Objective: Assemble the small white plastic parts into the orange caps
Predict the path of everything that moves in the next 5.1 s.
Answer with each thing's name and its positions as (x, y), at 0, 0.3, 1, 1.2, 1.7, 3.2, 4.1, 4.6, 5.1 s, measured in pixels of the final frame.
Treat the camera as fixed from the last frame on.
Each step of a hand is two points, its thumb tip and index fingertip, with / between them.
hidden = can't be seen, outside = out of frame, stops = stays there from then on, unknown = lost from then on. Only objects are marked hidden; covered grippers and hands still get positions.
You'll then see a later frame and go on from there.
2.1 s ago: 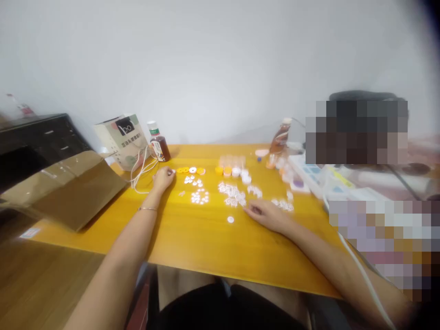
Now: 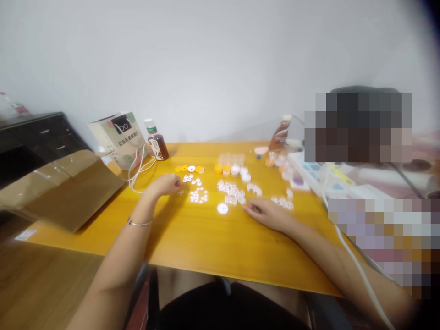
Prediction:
left hand: (178, 188)/(179, 190) (179, 192)/(181, 192) (202, 197)/(205, 197) (217, 207)/(219, 208) (221, 207)/(221, 209) (221, 207)/(222, 209) (221, 207)/(222, 209) (223, 208)/(222, 207) (223, 209)/(221, 205)
right hand: (246, 207)/(257, 214) (246, 208)/(257, 215) (238, 207)/(242, 212) (229, 212)/(229, 205) (227, 213)/(224, 207) (226, 215)/(224, 211) (227, 214)/(224, 212) stops

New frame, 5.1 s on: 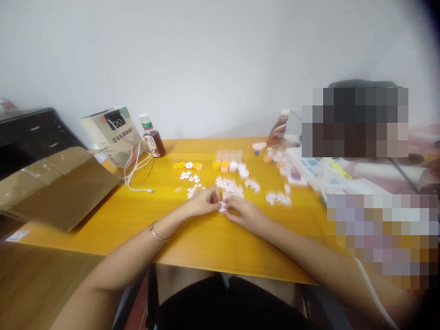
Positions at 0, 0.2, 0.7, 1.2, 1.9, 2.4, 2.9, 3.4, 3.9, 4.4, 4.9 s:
left hand: (221, 206)/(219, 201) (219, 197)/(217, 197) (197, 186)/(196, 185) (194, 185)/(194, 187) (224, 206)/(222, 207) (223, 206)/(223, 208) (222, 207)/(224, 209) (218, 213)/(220, 214) (203, 189)/(205, 191) (192, 194)/(195, 194) (193, 195)/(195, 195)

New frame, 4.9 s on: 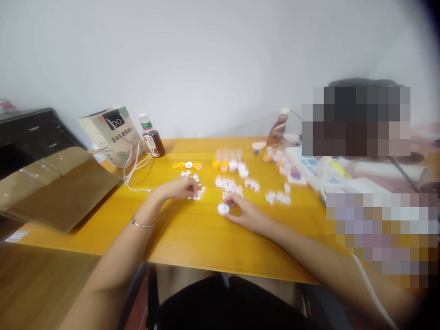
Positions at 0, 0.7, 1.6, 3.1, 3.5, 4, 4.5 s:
left hand: (192, 194)/(195, 194) (220, 212)/(224, 212) (223, 211)/(228, 213) (220, 207)/(223, 208) (224, 211)/(225, 211) (223, 204)/(226, 204) (218, 165)/(216, 157)

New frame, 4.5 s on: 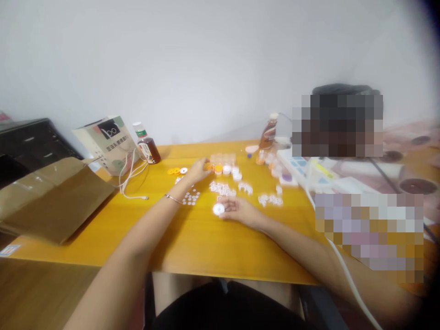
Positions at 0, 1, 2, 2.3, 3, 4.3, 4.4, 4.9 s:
orange cap: (209, 168) (211, 194) (218, 204) (218, 205) (220, 207) (225, 223) stops
left hand: (212, 170)/(210, 162) (206, 195)/(213, 186) (219, 208)/(220, 202) (220, 209)/(220, 203) (221, 212)/(220, 207) (223, 232)/(231, 223) (225, 235)/(233, 224) (218, 205)/(223, 200)
right hand: (220, 218)/(218, 204) (220, 211)/(218, 200) (219, 213)/(220, 204) (219, 213)/(221, 202) (220, 214)/(224, 205) (243, 188)/(240, 185) (242, 190)/(237, 188) (242, 192)/(243, 197)

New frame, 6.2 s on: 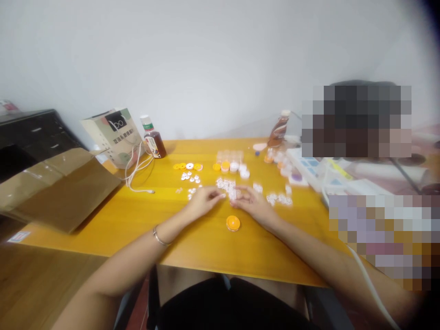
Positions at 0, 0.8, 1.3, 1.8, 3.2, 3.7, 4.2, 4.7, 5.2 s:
left hand: (224, 196)/(222, 199) (229, 200)/(230, 195) (227, 205)/(235, 200) (228, 208)/(236, 200) (229, 198)/(228, 195) (230, 196)/(229, 195) (230, 197)/(229, 195) (229, 198)/(231, 196) (217, 192)/(224, 185)
right hand: (232, 202)/(234, 190) (232, 200)/(231, 199) (234, 200)/(233, 199) (234, 200)/(233, 199) (231, 203)/(227, 200) (230, 202)/(227, 201) (230, 202)/(227, 201) (230, 202)/(227, 197) (234, 195)/(237, 192)

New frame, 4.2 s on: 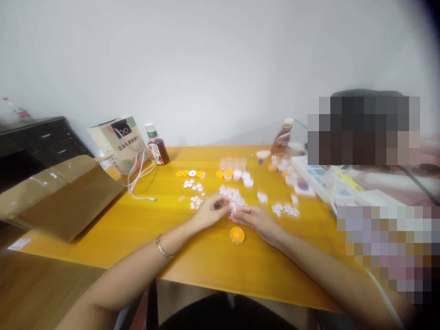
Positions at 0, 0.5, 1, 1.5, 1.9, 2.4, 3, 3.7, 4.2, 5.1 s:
left hand: (233, 207)/(232, 205) (232, 208)/(234, 206) (220, 201)/(227, 193) (228, 203)/(226, 201) (228, 204)/(227, 203) (226, 202)/(229, 198) (225, 201)/(229, 194) (228, 200)/(228, 195) (228, 202)/(229, 195) (232, 214)/(232, 203)
right hand: (233, 212)/(230, 212) (233, 213)/(230, 207) (238, 205)/(241, 202) (236, 206)/(240, 202) (236, 207)/(239, 203) (237, 207)/(239, 204) (236, 208)/(239, 205) (235, 210)/(238, 206) (234, 211)/(237, 208) (233, 213)/(236, 210)

